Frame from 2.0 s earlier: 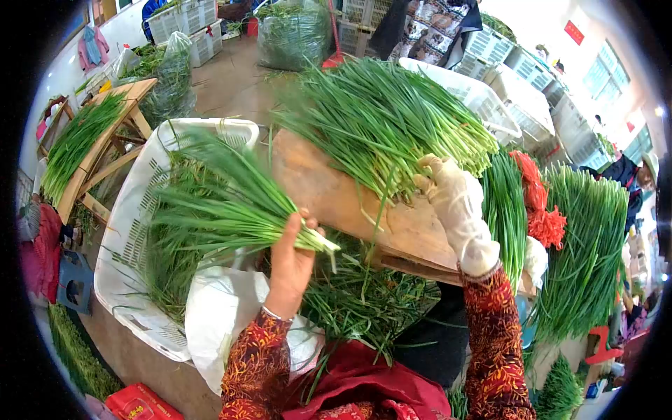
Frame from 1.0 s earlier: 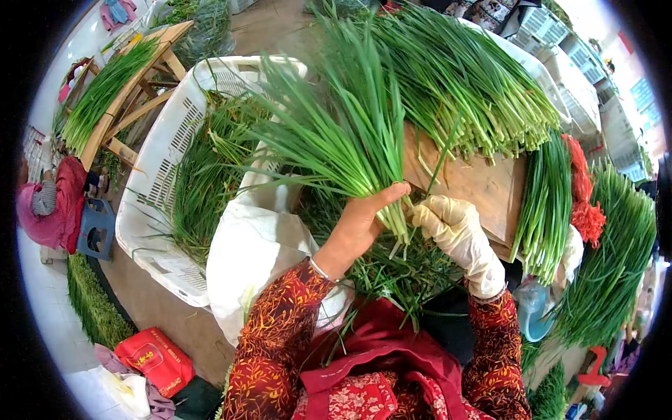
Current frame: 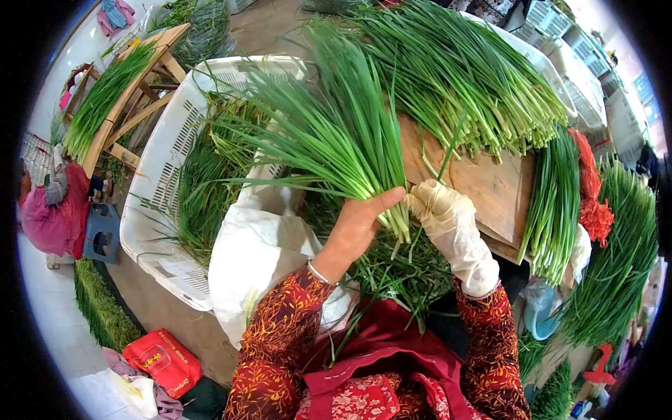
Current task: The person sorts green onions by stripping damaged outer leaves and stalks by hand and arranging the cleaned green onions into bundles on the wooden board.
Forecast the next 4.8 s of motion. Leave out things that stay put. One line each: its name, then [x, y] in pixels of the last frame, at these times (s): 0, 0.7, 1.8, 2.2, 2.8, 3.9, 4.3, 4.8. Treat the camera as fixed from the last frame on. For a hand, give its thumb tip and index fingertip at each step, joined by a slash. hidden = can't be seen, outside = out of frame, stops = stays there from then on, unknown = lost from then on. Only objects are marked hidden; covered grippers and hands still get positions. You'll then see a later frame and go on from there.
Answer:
large bunch of green onions: [346, 142] [343, 138] [383, 155] [400, 157] [397, 157] [558, 169] [566, 201] [566, 199]
left hand: [398, 193]/[394, 175] [392, 190]/[395, 182] [447, 216]/[449, 192] [462, 206]/[468, 185] [467, 210]/[467, 192] [619, 292]/[619, 254] [577, 255]/[575, 256] [574, 258]/[573, 257]
right hand: [408, 202]/[416, 198] [410, 193]/[410, 182] [475, 210]/[468, 184] [509, 216]/[492, 191] [475, 257]/[475, 249] [573, 312]/[565, 294] [594, 302]/[588, 291] [564, 217]/[563, 211]

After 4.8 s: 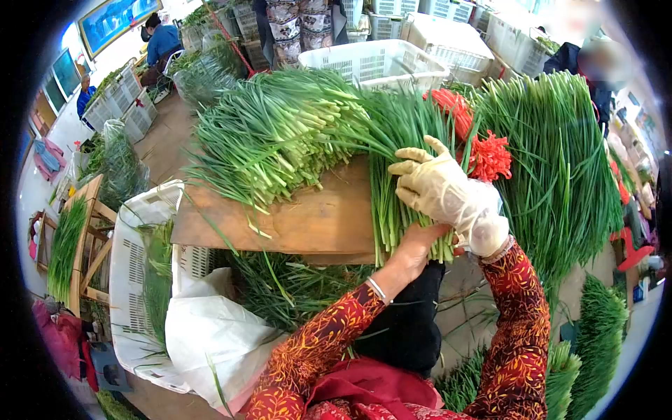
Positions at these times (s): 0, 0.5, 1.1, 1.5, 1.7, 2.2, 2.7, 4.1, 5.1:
large bunch of green onions: [420, 168] [418, 170] [419, 182] [426, 190] [430, 189] [429, 190] [440, 184] [427, 181] [427, 181]
neat stack of cleaned green onions: [391, 189] [391, 189] [391, 189] [391, 189] [391, 189] [391, 189] [431, 184] [417, 185] [417, 185]
left hand: [450, 222]/[455, 219] [452, 227]/[458, 221] [445, 224]/[455, 223] [443, 223]/[454, 224] [426, 241]/[453, 244] [365, 207]/[353, 186] [425, 199]/[417, 188] [396, 198]/[384, 176] [217, 240]/[224, 229]
right hand: [403, 194]/[402, 187] [373, 215]/[373, 207] [388, 170]/[384, 166] [422, 124]/[417, 109] [498, 160]/[486, 146] [472, 228]/[467, 217] [474, 222]/[478, 198] [450, 291]/[444, 300] [268, 216]/[275, 209]

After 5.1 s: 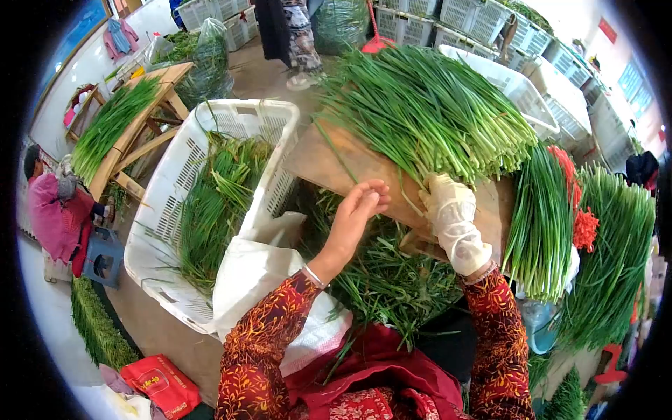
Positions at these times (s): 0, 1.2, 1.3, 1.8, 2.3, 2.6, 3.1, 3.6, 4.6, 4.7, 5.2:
small bunch of green onions: hidden [353, 167] [351, 164] [287, 157] [320, 176] [348, 180] [364, 177] [331, 166] [327, 187] [341, 187] [348, 185]
single green onion: hidden hidden hidden hidden [369, 159] [376, 183] [383, 181] [347, 172] hidden hidden hidden
left hand: [374, 191]/[383, 183] [383, 193]/[392, 183] [379, 191]/[390, 179] [317, 165]/[326, 159] [346, 187]/[353, 187] [368, 197]/[375, 198] [377, 202]/[380, 205] [358, 190]/[363, 184] [366, 188]/[375, 187] [376, 193]/[385, 190] [383, 193]/[390, 191]
right hand: [423, 190]/[431, 187] [390, 207]/[392, 202] [390, 204]/[389, 201] [398, 190]/[408, 181] [403, 197]/[402, 207] [390, 224]/[383, 236] [388, 216]/[388, 216] [395, 219]/[394, 219] [444, 184]/[451, 186] [419, 209]/[428, 207] [419, 200]/[427, 199]

